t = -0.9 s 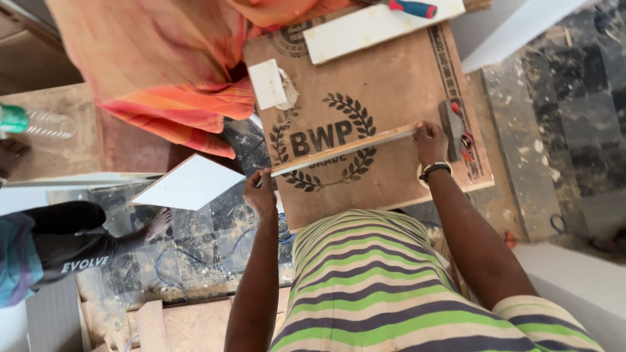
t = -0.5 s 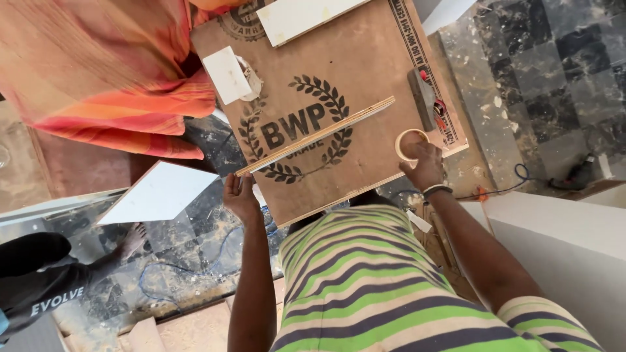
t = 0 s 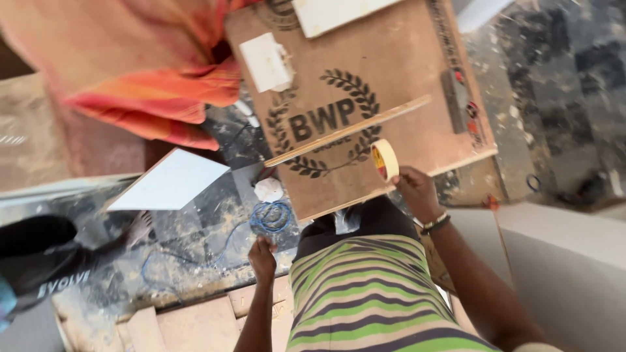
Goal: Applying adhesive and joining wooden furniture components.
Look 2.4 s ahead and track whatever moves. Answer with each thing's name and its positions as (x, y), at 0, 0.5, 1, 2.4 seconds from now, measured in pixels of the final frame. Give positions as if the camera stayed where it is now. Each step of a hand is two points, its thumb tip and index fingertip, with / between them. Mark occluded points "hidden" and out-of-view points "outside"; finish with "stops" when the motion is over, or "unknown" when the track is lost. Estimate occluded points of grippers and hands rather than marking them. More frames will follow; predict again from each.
roll of masking tape: (384, 160) (337, 193) (330, 197) (278, 182)
left hand: (260, 236)/(271, 240) (303, 212)/(305, 209) (322, 209)/(318, 199) (272, 160)/(268, 160)
right hand: (394, 178)/(390, 174) (357, 210)/(350, 201) (343, 217)/(339, 206) (279, 182)/(276, 181)

